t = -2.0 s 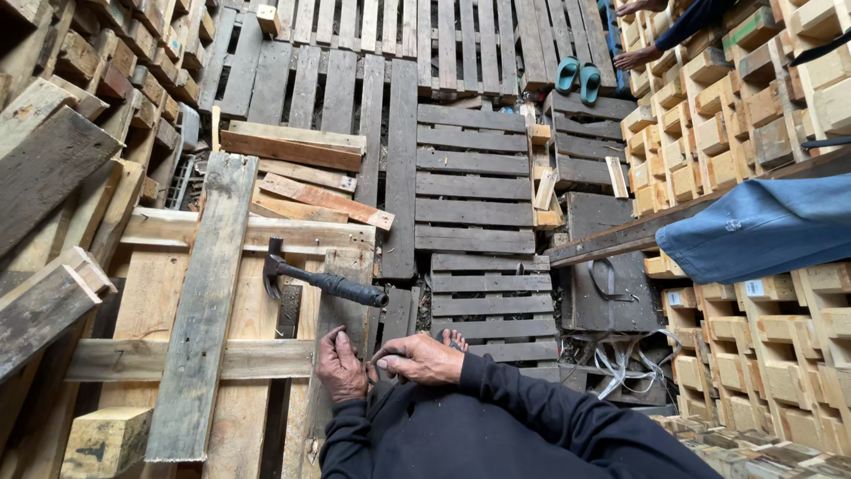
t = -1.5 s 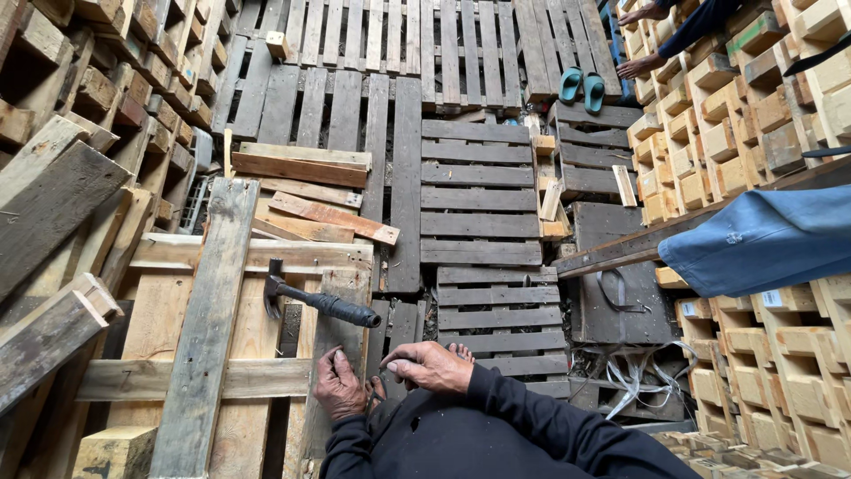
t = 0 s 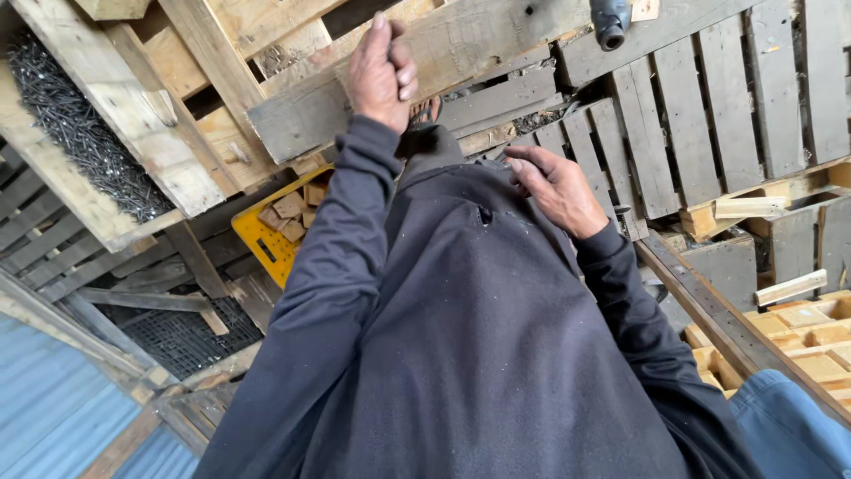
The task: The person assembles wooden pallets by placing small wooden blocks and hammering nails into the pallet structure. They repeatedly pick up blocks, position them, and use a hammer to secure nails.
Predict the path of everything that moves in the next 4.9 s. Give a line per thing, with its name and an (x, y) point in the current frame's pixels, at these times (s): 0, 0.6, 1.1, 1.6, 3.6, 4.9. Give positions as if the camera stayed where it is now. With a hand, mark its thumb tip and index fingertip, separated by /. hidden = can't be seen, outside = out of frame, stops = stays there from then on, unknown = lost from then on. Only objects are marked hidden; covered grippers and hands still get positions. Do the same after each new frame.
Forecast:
claw hammer with black handle: (609, 19) (609, 19) hidden hidden hidden (508, 133)
handful of nails: hidden hidden hidden hidden (383, 49) (431, 93)
weathered grey wooden plank: (425, 60) (439, 43) (421, 66) (421, 68) (447, 52) (447, 52)
left hand: (379, 22)/(400, 27) (436, 116)/(399, 32) (434, 109)/(395, 27) (425, 102)/(388, 26) (383, 24)/(396, 13) (427, 64)/(454, 58)
right hand: (516, 164)/(505, 151) (437, 110)/(485, 77) (419, 101)/(483, 62) (417, 100)/(480, 58) (628, 3)/(646, 11) (477, 193)/(486, 193)

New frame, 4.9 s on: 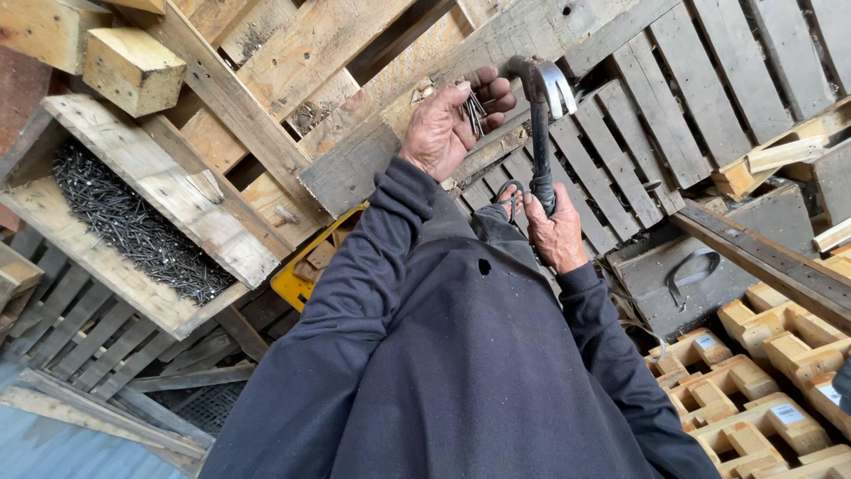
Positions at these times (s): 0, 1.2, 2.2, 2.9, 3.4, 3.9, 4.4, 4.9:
claw hammer with black handle: (540, 133) (539, 138) (538, 143) (670, 219) (735, 309) (800, 294) (733, 163) (584, 113)
handful of nails: (472, 112) (458, 118) (474, 76) (469, 78) (435, 58) (437, 48) (437, 40) (434, 33)
left hand: (464, 86)/(489, 75) (461, 95)/(457, 97) (491, 79)/(493, 66) (484, 67)/(487, 62) (447, 46)/(447, 38) (452, 36)/(444, 36) (444, 37)/(442, 21) (443, 10)/(439, 18)
right hand: (526, 197)/(533, 195) (512, 188)/(518, 191) (512, 203)/(517, 204) (550, 249)/(553, 234) (629, 299)/(613, 229) (769, 323)/(754, 250) (612, 223)/(614, 202) (555, 188)/(565, 188)

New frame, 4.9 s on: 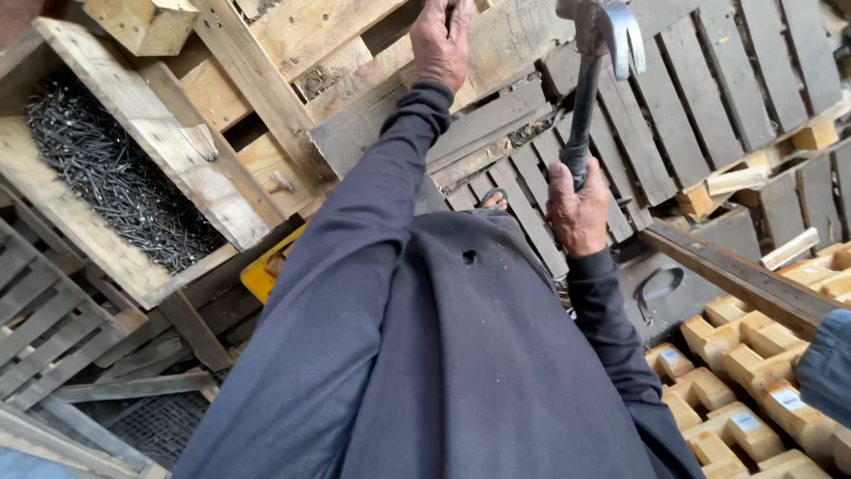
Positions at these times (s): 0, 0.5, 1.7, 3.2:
claw hammer with black handle: (585, 96) (541, 100) (649, 86) (527, 69)
right hand: (556, 165)/(562, 169) (531, 165)/(535, 168) (543, 143)/(551, 136) (520, 139)/(533, 130)

